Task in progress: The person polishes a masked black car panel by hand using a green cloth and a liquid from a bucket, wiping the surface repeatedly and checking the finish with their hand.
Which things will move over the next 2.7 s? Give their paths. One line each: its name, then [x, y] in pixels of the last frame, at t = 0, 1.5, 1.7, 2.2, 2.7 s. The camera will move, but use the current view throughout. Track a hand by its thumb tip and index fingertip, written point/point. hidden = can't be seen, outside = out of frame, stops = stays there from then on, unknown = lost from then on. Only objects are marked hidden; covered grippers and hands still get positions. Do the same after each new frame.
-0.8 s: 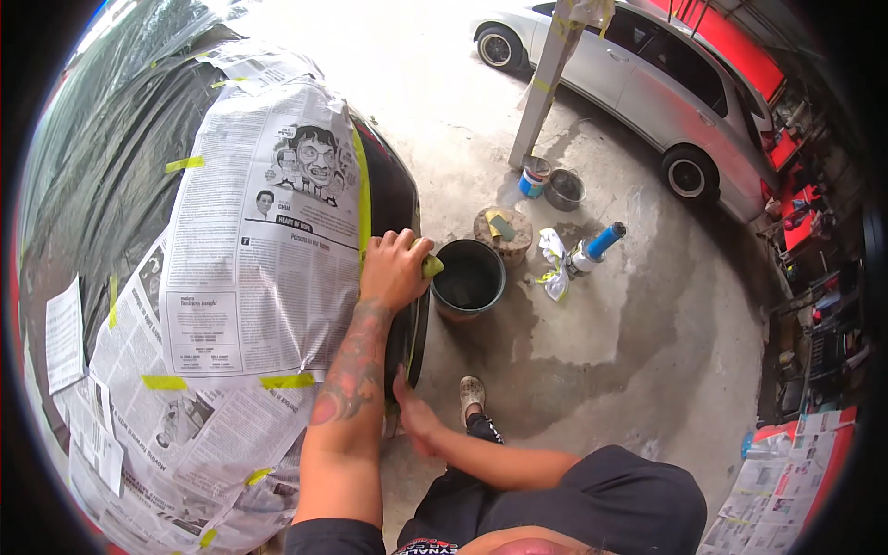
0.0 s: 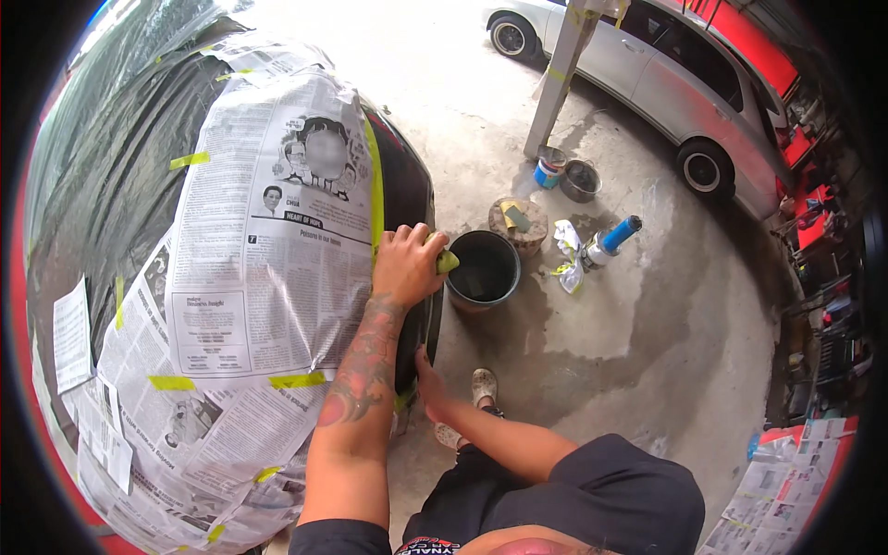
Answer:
green cloth: [445, 261] [430, 269] [434, 267] [432, 267] [436, 315]
left hand: [446, 263]/[444, 240] [425, 270]/[428, 247] [429, 269]/[432, 246] [427, 265]/[428, 249] [427, 316]/[424, 298]

